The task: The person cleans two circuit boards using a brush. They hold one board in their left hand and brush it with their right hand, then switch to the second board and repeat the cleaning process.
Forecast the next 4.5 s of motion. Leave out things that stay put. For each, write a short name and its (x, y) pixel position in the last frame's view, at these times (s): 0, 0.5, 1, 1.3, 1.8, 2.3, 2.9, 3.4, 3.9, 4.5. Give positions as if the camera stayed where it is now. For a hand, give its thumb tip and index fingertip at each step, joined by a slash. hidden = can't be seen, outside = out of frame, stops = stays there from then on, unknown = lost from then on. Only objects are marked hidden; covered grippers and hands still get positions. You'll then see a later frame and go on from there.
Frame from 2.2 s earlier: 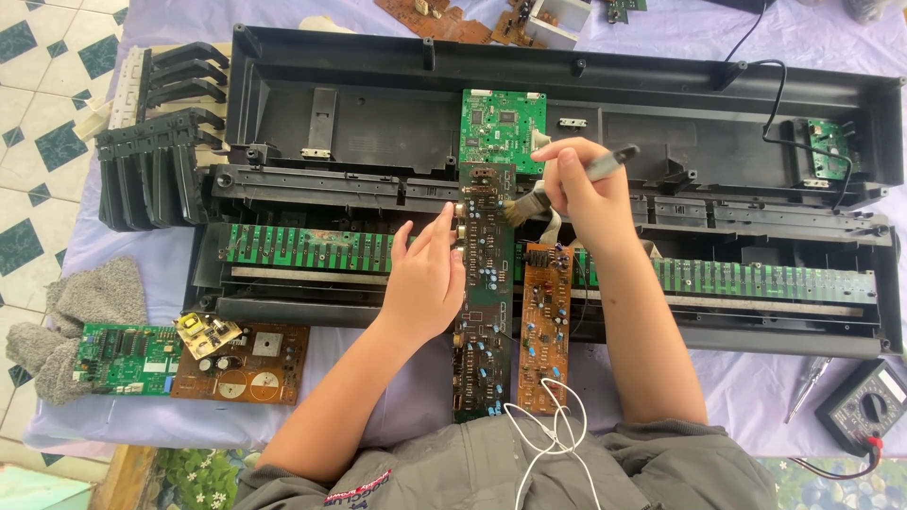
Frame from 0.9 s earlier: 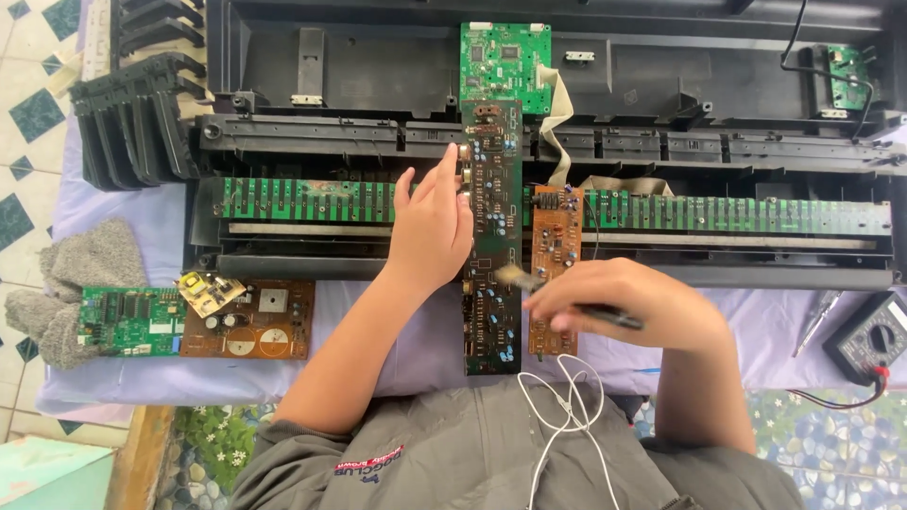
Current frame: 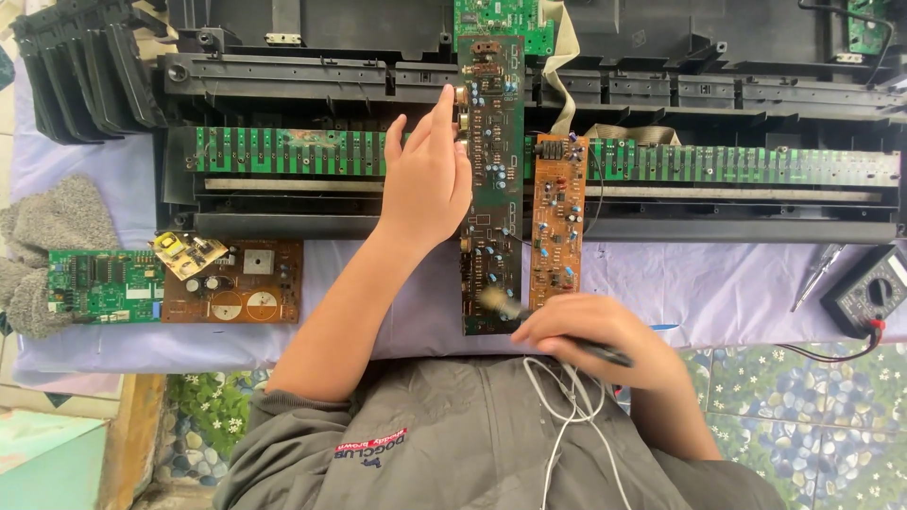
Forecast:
paintbrush with grey and black handle: (556, 330) (548, 326) (676, 254) (659, 138) (690, 129) (664, 170) (638, 159) (646, 171) (611, 208) (620, 248)
left hand: (458, 147)/(449, 90) (457, 146)/(448, 88) (472, 147)/(462, 99) (536, 194)/(542, 154) (531, 169)/(547, 128) (537, 158)/(540, 143) stops
right hand: (543, 344)/(522, 347) (531, 318)/(524, 345) (695, 249)/(691, 232) (648, 149)/(664, 139) (711, 119)/(700, 122) (664, 160)/(663, 166) (647, 154)/(627, 158) (665, 179)/(633, 170) (610, 218)/(585, 217) (612, 242)/(599, 257)

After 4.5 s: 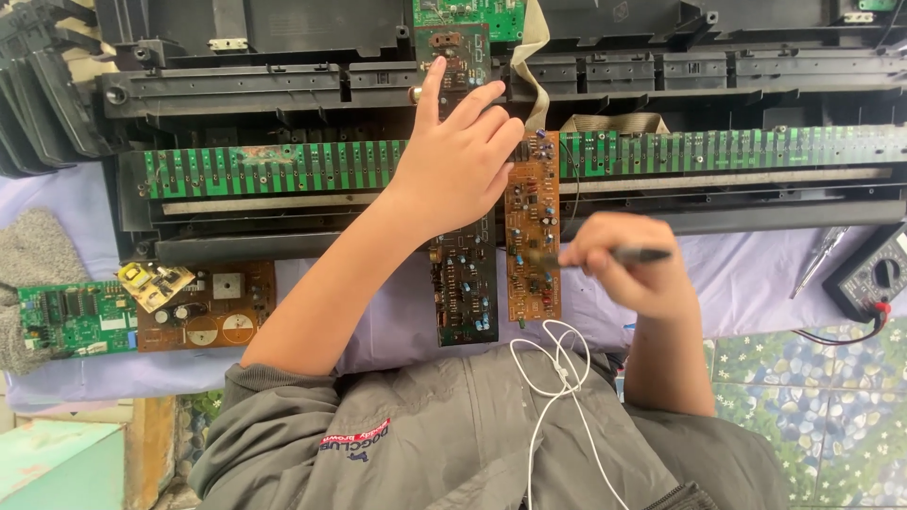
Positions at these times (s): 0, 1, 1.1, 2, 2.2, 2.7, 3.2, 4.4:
paintbrush with grey and black handle: (598, 258) (639, 322) (657, 313) (599, 317) (616, 318) (626, 296) (643, 275) (593, 181)
right hand: (588, 252)/(577, 267) (641, 329)/(611, 319) (669, 313)/(645, 300) (583, 322)/(574, 326) (603, 327)/(590, 322) (617, 298)/(597, 299) (647, 280)/(629, 272) (580, 175)/(565, 192)

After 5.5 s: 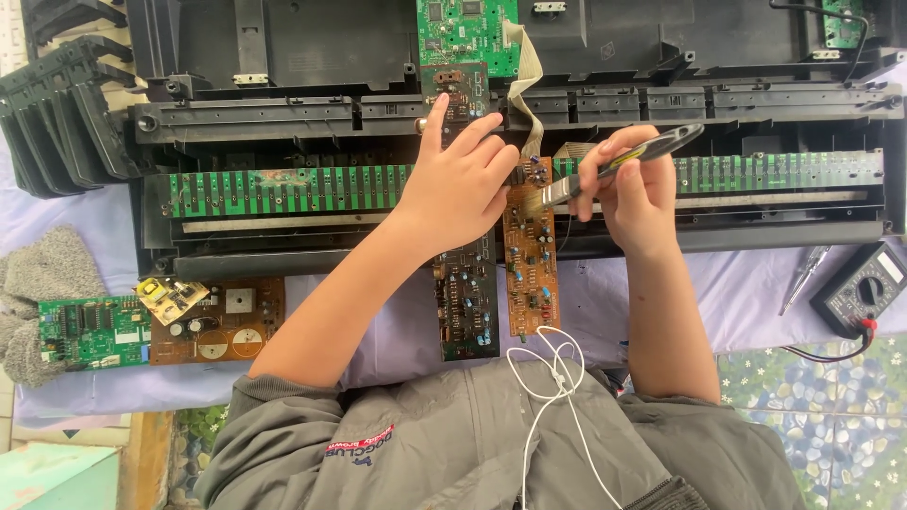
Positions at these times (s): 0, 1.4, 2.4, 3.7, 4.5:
paintbrush with grey and black handle: (609, 169) (595, 191) (603, 224) (604, 229) (628, 206)
right hand: (625, 158)/(609, 158) (582, 173)/(574, 197) (594, 222)/(590, 260) (606, 220)/(568, 239) (657, 173)/(604, 216)

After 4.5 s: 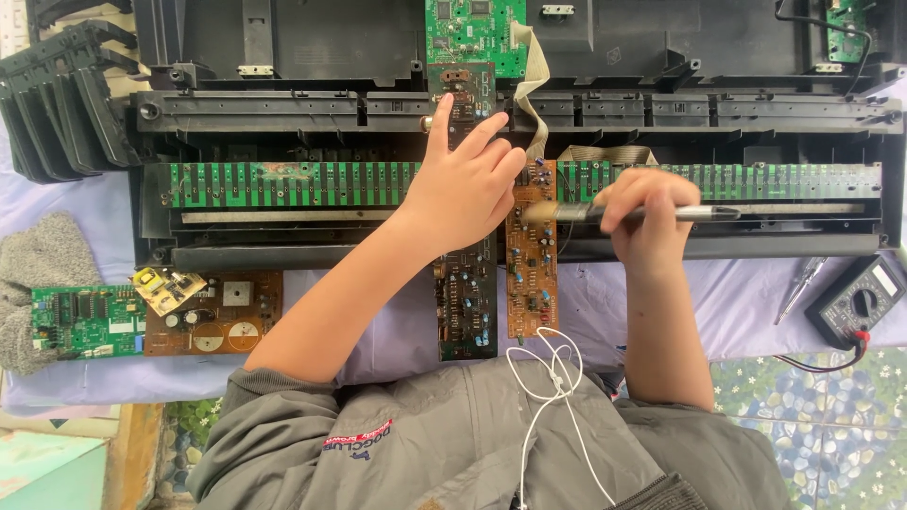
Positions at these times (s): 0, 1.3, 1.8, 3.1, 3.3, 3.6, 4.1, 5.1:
paintbrush with grey and black handle: (631, 214) (625, 197) (613, 202) (617, 208) (615, 201) (629, 198) (606, 203) (611, 218)
right hand: (662, 182)/(606, 222) (639, 184)/(601, 191) (611, 184)/(585, 211) (627, 190)/(592, 179) (617, 171)/(595, 173) (637, 185)/(621, 166) (574, 194)/(590, 171) (585, 208)/(571, 219)

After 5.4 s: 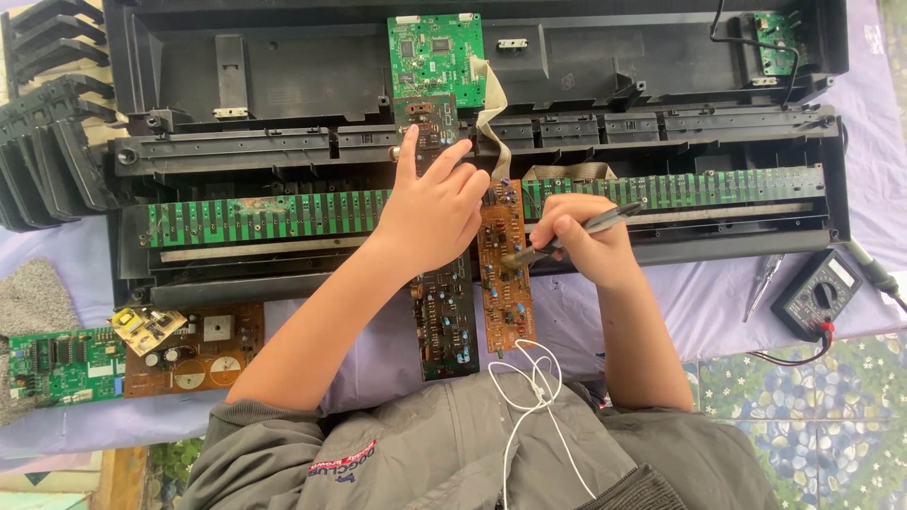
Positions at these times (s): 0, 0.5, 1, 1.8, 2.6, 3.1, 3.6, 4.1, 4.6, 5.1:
paintbrush with grey and black handle: (572, 234) (572, 251) (579, 253) (568, 249) (564, 261) (564, 258) (568, 252) (590, 284) (590, 264) (580, 250)
orange-brown circuit board: (506, 266) (503, 266) (505, 265) (503, 266) (503, 260) (503, 257) (502, 255) (503, 253) (513, 249) (512, 251)
right hand: (553, 218)/(535, 244) (558, 248)/(535, 270) (566, 254)/(537, 282) (578, 228)/(534, 254) (549, 248)/(529, 281) (564, 256)/(526, 262) (562, 262)/(550, 250) (580, 298)/(560, 294) (590, 273)/(548, 249) (569, 233)/(543, 240)

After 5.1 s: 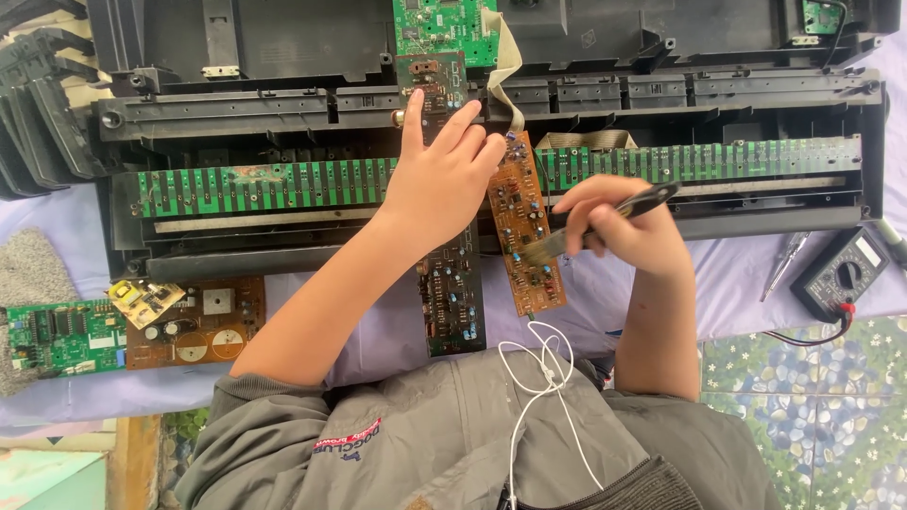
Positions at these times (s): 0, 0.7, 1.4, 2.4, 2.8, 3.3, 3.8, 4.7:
paintbrush with grey and black handle: (598, 224) (594, 214) (600, 214) (599, 209) (607, 201) (619, 192) (623, 177) (612, 202)
right hand: (587, 206)/(558, 213) (581, 200)/(555, 209) (587, 189)/(566, 213) (598, 199)/(574, 183) (617, 187)/(598, 172) (633, 175)/(632, 166) (635, 162)/(648, 154) (628, 183)/(592, 214)

